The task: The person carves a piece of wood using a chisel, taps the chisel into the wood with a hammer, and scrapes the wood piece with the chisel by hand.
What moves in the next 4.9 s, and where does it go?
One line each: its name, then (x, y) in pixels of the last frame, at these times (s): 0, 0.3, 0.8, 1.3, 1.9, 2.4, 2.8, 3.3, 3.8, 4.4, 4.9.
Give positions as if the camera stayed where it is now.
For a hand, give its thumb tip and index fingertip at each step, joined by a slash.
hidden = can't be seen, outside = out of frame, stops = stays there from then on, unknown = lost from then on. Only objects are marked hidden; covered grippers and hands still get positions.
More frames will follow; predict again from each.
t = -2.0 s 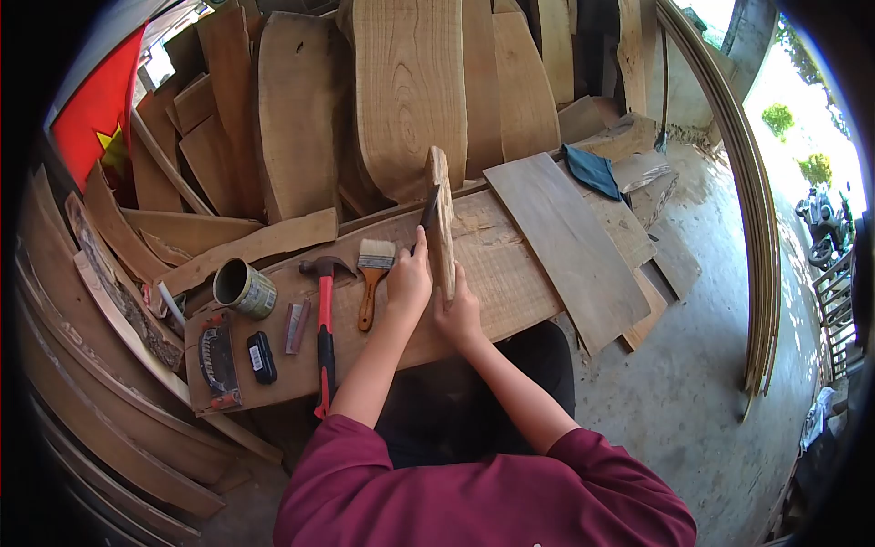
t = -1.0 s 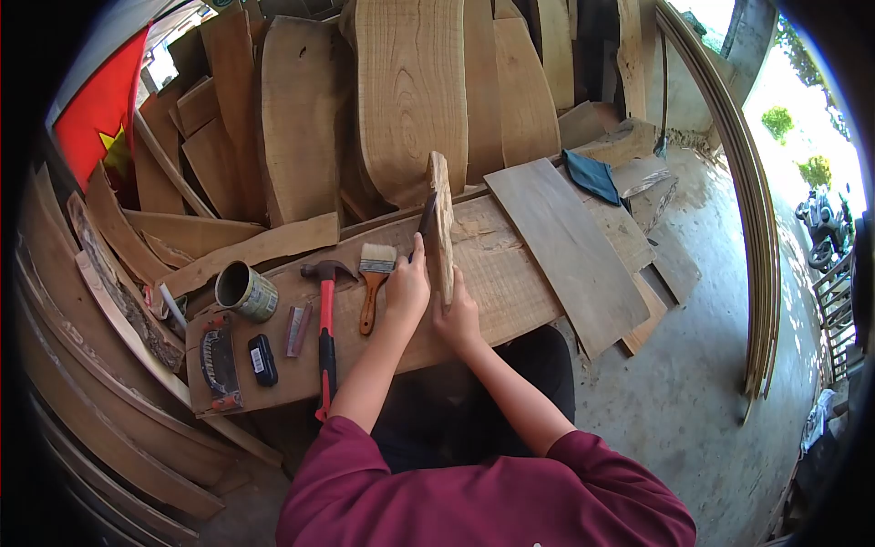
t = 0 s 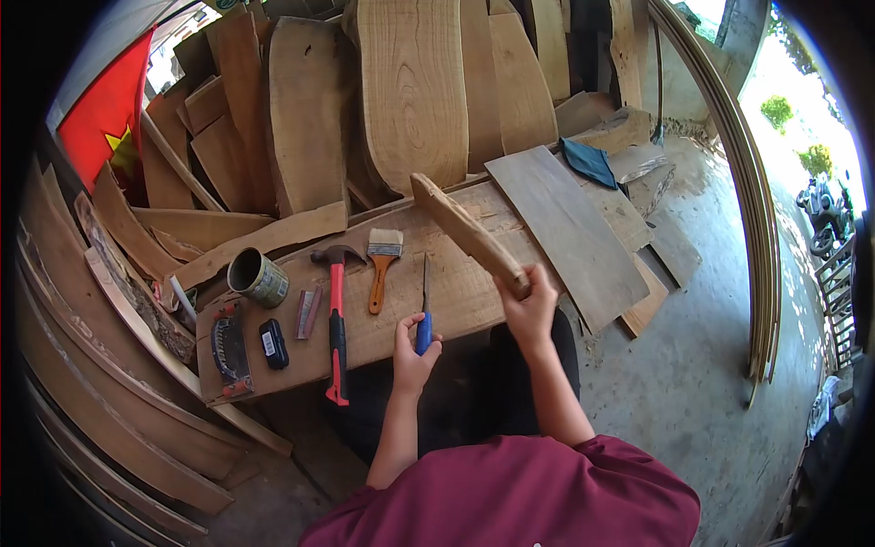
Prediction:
split wooden board piece: (468, 232) (518, 240) (505, 250) (488, 236) (488, 232) (491, 232) stops
blue-handled chisel: (425, 312) (408, 321) (394, 281) (413, 260) (418, 254) (443, 261) (430, 251) (427, 257) (440, 256) stops
left hand: (438, 342)/(423, 316) (406, 328)/(395, 324) (341, 243)/(354, 262) (352, 208)/(369, 226) (369, 196)/(387, 212) (391, 197)/(405, 215) (374, 195)/(390, 212) (383, 206)/(395, 224) (392, 195)/(403, 211) (397, 200)/(409, 215) (392, 203)/(404, 218)
right hand: (498, 276)/(516, 268) (556, 227)/(570, 212) (488, 228)/(519, 196) (467, 216)/(502, 187) (469, 216)/(505, 184) (470, 218)/(506, 186) (471, 216)/(506, 186) stops

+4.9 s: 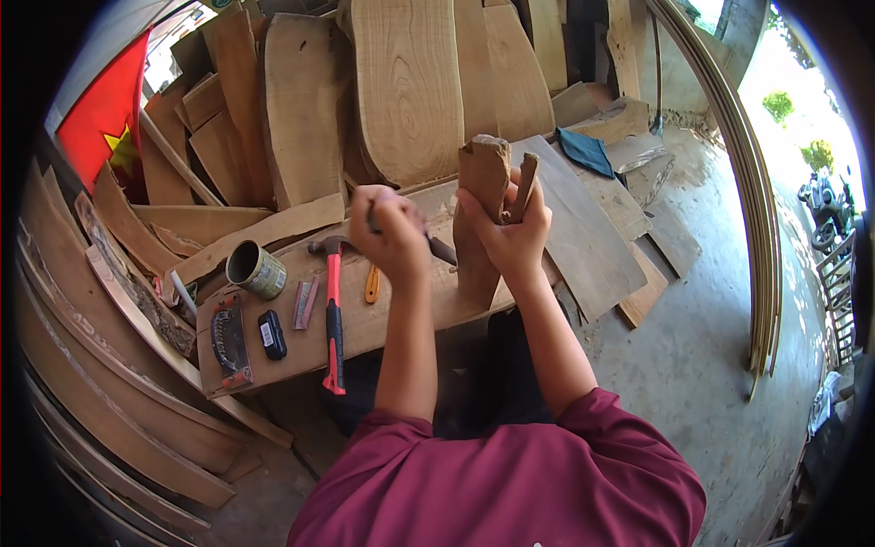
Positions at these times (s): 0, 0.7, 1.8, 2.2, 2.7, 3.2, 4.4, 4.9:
blue-handled chisel: (429, 242) (425, 240) (408, 205) (444, 202) (444, 223) (442, 221) (445, 218) (435, 224)
red and black claw hammer: (334, 302) (334, 302) (334, 302) (334, 302) (333, 300) (307, 271) (341, 249) (379, 198)
left hand: (380, 190)/(392, 205) (376, 188)/(389, 204) (420, 174)/(426, 191) (462, 185)/(441, 164) (345, 299)/(322, 296) (313, 281)/(316, 295) (326, 294)/(312, 286) (446, 226)/(410, 198)
right hand: (465, 199)/(499, 170) (464, 198)/(500, 170) (442, 256)/(509, 201) (448, 237)/(464, 211) (437, 237)/(462, 216) (437, 238)/(461, 217) (443, 234)/(464, 214) (438, 245)/(457, 224)

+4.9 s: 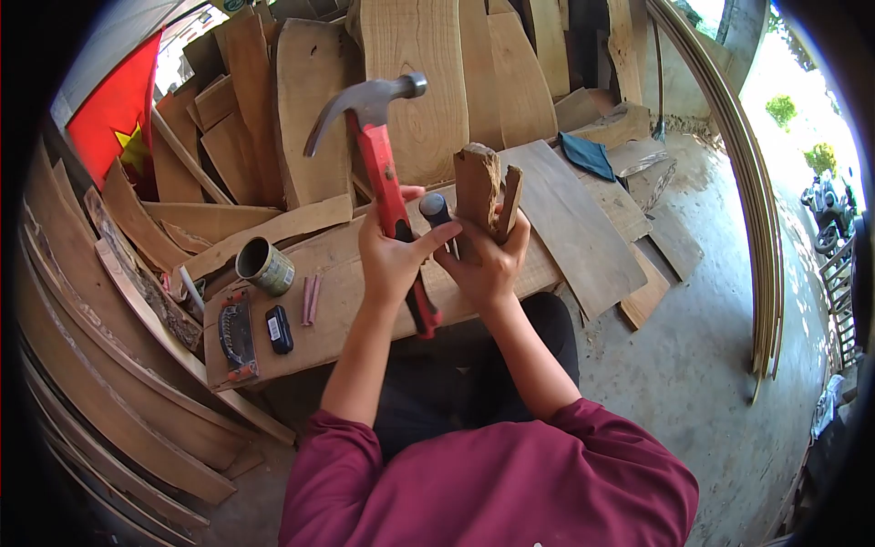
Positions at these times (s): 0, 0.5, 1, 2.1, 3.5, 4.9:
blue-handled chisel: (440, 220) (414, 230) (420, 234) (414, 232) hidden (442, 230)
red and black claw hammer: (388, 191) (349, 199) (355, 209) (348, 212) hidden (341, 246)
left hand: (450, 221)/(417, 195) (405, 199)/(388, 196) (418, 208)/(395, 209) (410, 208)/(380, 208) unknown
right hand: (443, 240)/(461, 220) (453, 223)/(467, 217) (462, 223)/(471, 220) (460, 225)/(471, 223) (465, 229)/(477, 225) (438, 244)/(458, 227)

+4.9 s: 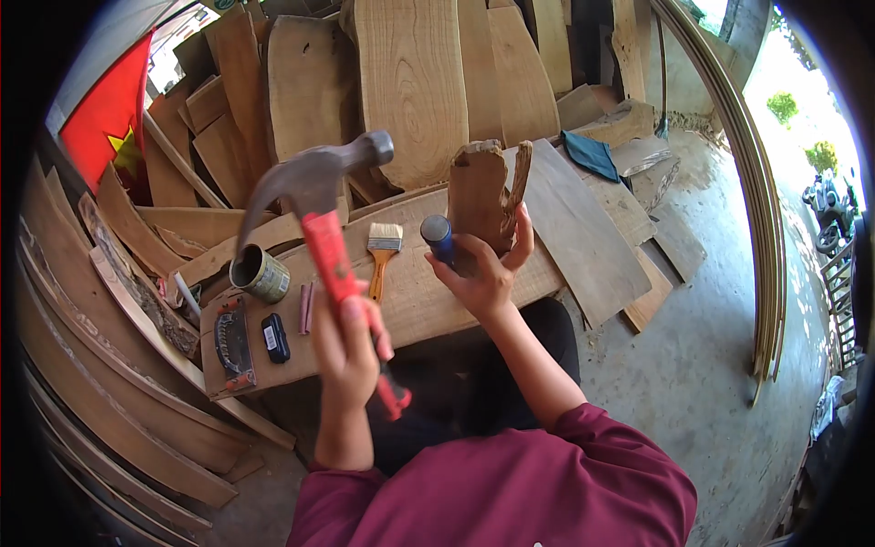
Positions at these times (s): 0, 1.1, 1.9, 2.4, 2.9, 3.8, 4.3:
blue-handled chisel: (440, 241) (438, 246) (443, 250) (444, 249) (445, 252) (448, 257) (451, 261)
red and black claw hammer: (332, 267) (342, 271) (350, 278) (342, 276) (334, 273) (343, 273) (375, 297)
left hand: (343, 298)/(363, 284) (335, 308)/(320, 291) (345, 316)/(330, 298) (341, 313)/(326, 294) (345, 326)/(327, 306) (358, 319)/(340, 305) (368, 319)/(353, 307)
right hand: (436, 255)/(458, 239) (436, 252)/(457, 241) (437, 254)/(461, 243) (437, 255)/(461, 246) (437, 257)/(462, 250) (442, 262)/(467, 258) (443, 264)/(467, 259)

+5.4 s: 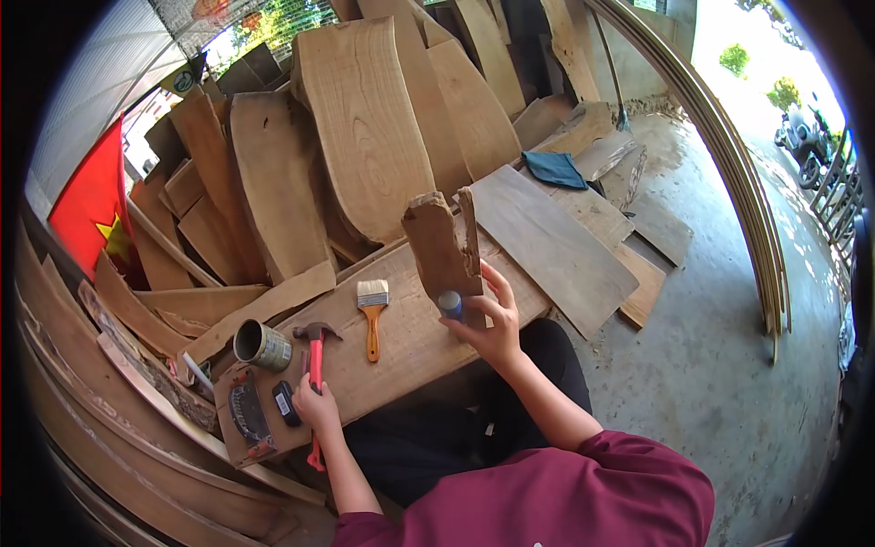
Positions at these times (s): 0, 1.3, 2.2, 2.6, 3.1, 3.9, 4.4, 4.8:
split wooden board piece: (442, 254) (463, 257) (434, 272) (434, 272) (447, 258) stops
blue-handled chisel: (451, 308) (387, 407) (392, 397) (395, 399) (395, 392) (381, 326) (382, 312) (396, 309)
left hand: (321, 385)/(308, 376) (341, 409)/(368, 395) (347, 397)/(374, 387) (358, 393)/(375, 389) (364, 375)/(371, 373) (333, 321)/(371, 320) (330, 301)/(370, 307) (349, 290)/(385, 299)
right hand: (447, 321)/(463, 303) (443, 297)/(459, 262) (701, 516)/outside (475, 308)/(513, 239) (447, 300)/(462, 276) stops

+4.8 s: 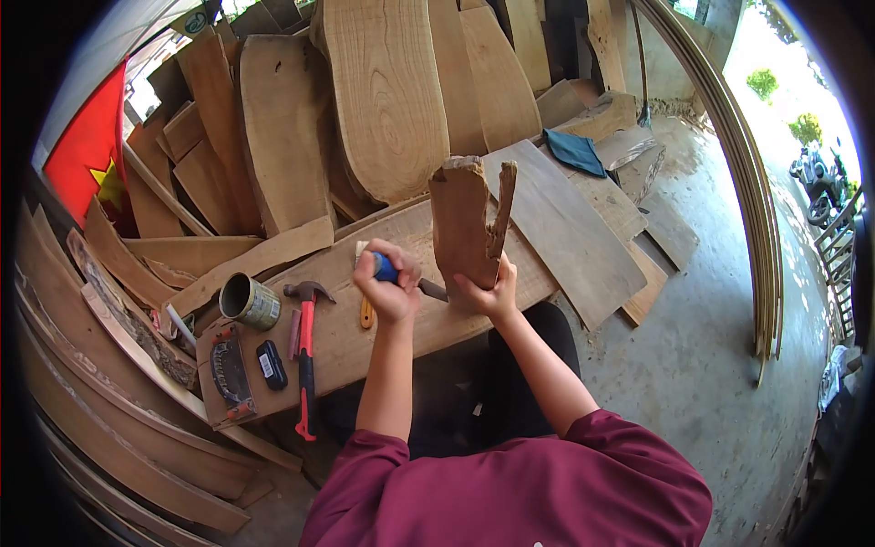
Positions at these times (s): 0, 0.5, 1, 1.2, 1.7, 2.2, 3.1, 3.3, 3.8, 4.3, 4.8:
blue-handled chisel: (403, 276) (402, 276) (385, 278) (386, 274) (400, 269) (380, 276) (381, 275) (395, 268) (400, 270) (385, 280) (390, 280)
left hand: (354, 250)/(393, 264) (348, 249)/(388, 264) (323, 256)/(368, 266) (322, 249)/(366, 261) (346, 238)/(386, 255) (326, 249)/(371, 263) (331, 249)/(373, 262) (348, 233)/(386, 251) (361, 240)/(398, 257) (339, 255)/(379, 267) (343, 255)/(380, 269)

